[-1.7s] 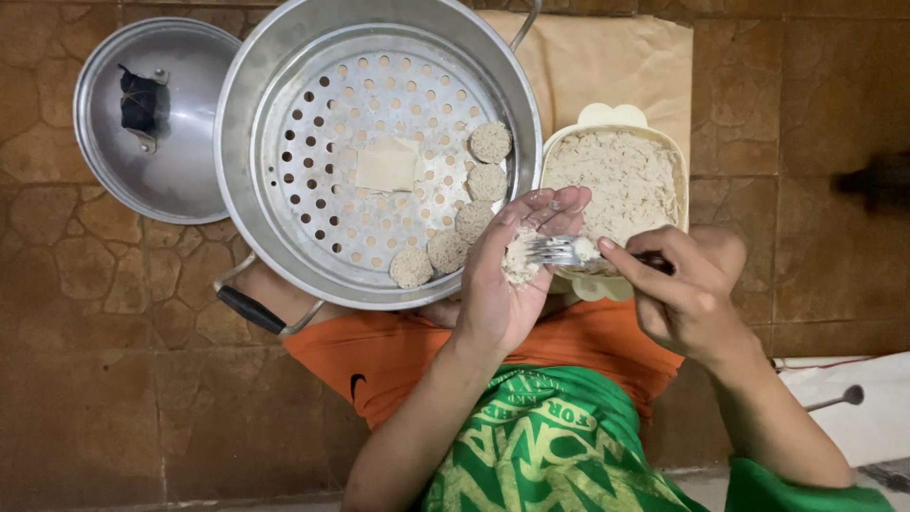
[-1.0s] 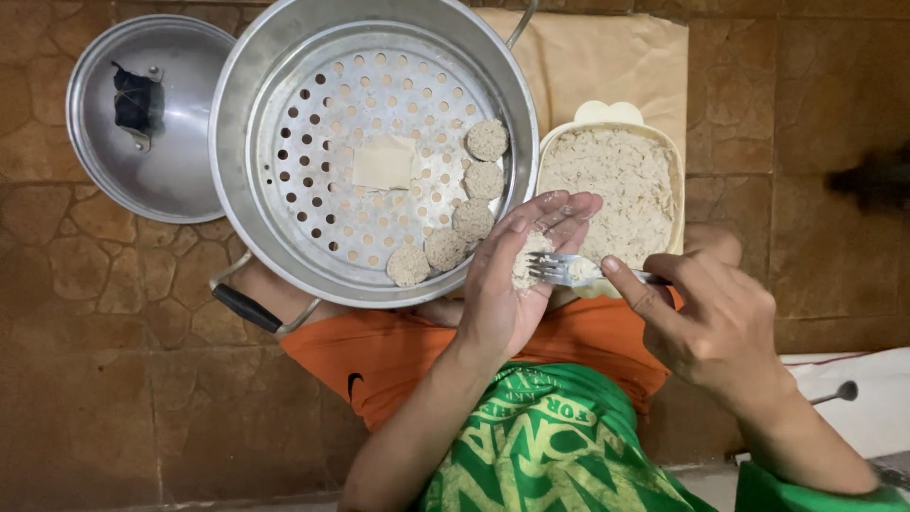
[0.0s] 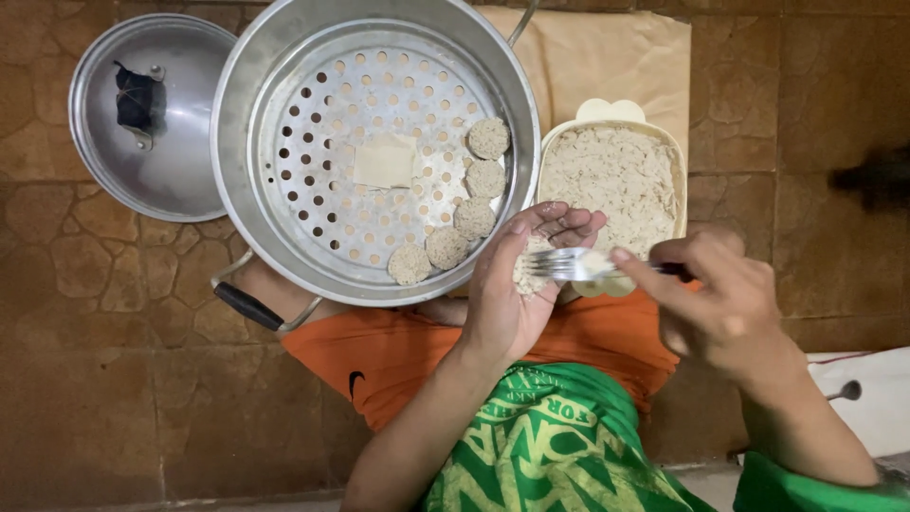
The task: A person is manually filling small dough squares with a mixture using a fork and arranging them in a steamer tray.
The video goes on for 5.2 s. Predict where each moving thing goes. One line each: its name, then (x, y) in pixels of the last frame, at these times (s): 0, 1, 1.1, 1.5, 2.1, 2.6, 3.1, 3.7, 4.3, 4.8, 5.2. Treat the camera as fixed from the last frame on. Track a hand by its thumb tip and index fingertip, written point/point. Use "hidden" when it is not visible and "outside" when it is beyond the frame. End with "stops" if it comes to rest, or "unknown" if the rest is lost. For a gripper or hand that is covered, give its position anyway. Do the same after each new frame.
metal fork with black handle: (600, 265) (603, 271) (601, 269) (621, 264) (599, 263) (588, 271) (603, 276) (614, 258) (617, 251) (598, 263) (590, 267)
left hand: (528, 226)/(562, 207) (517, 223)/(559, 204) (520, 226)/(561, 205) (524, 229)/(562, 207) (529, 231)/(573, 206) (528, 228)/(569, 206) (522, 225)/(565, 203) (523, 229)/(567, 206) (518, 226)/(564, 205) (512, 219)/(566, 201) (511, 218)/(555, 203)
right hand: (661, 272)/(621, 255) (658, 281)/(620, 259) (657, 286)/(616, 259) (684, 277)/(640, 249) (659, 282)/(615, 254) (652, 296)/(604, 258) (665, 279)/(618, 263) (681, 277)/(629, 247) (674, 286)/(630, 247) (659, 290)/(612, 253) (646, 284)/(599, 259)

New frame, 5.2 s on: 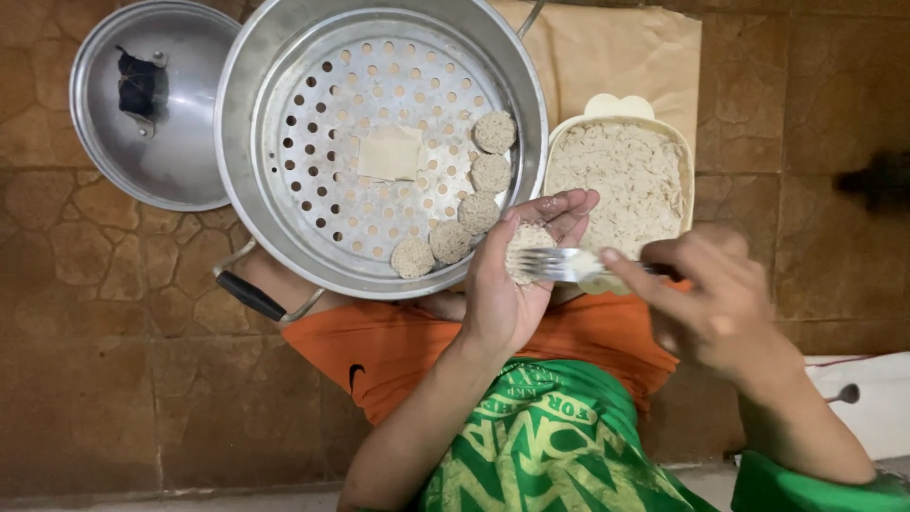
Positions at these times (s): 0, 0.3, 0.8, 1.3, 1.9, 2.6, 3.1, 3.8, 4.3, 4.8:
metal fork with black handle: (594, 265) (584, 268) (608, 268) (611, 273) (583, 277) (605, 261) (588, 270) (591, 268) (577, 263) (609, 248)
left hand: (517, 214)/(561, 199) (519, 216)/(568, 200) (513, 216)/(558, 202) (518, 219)/(564, 201) (523, 219)/(573, 202) (513, 214)/(550, 186) (530, 226)/(567, 194) (521, 228)/(559, 196) (519, 225)/(550, 190) (514, 218)/(565, 179)
right hand: (651, 282)/(604, 257) (648, 294)/(600, 257) (671, 290)/(628, 259) (672, 275)/(631, 262) (644, 295)/(596, 265) (673, 273)/(625, 249) (654, 294)/(603, 260) (654, 289)/(604, 257) (644, 282)/(587, 254) (682, 274)/(627, 238)

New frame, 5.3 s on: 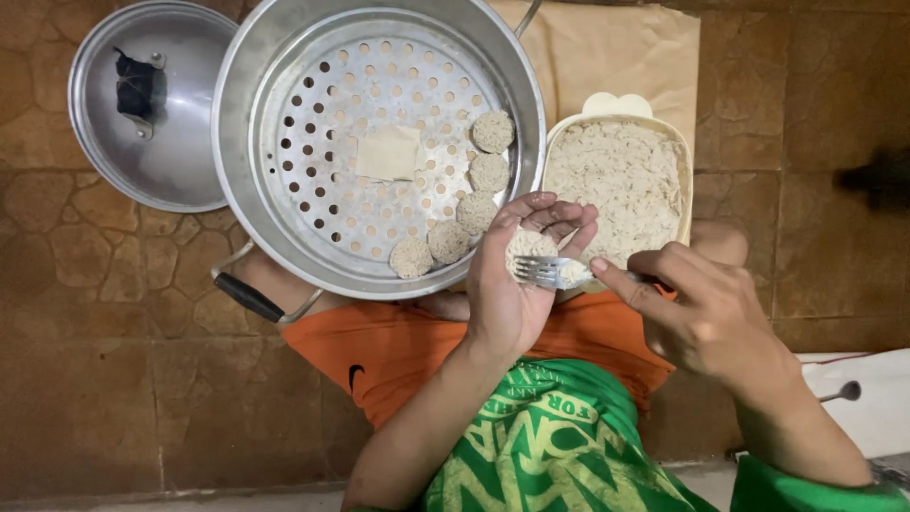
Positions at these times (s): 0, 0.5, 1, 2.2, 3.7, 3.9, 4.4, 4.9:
metal fork with black handle: (584, 273) (575, 273) (609, 253) (598, 266) (601, 260) (596, 262) (572, 288) (591, 268)
left hand: (517, 222)/(547, 198) (512, 222)/(538, 199) (494, 235)/(533, 190) (503, 220)/(538, 196) (491, 231)/(539, 174) (504, 232)/(529, 170) (503, 230)/(526, 199) (506, 234)/(530, 204)
right hand: (651, 299)/(599, 262) (641, 292)/(588, 263) (673, 276)/(625, 242) (664, 289)/(613, 258) (659, 284)/(620, 253) (657, 282)/(612, 253) (631, 305)/(585, 275) (656, 283)/(607, 256)

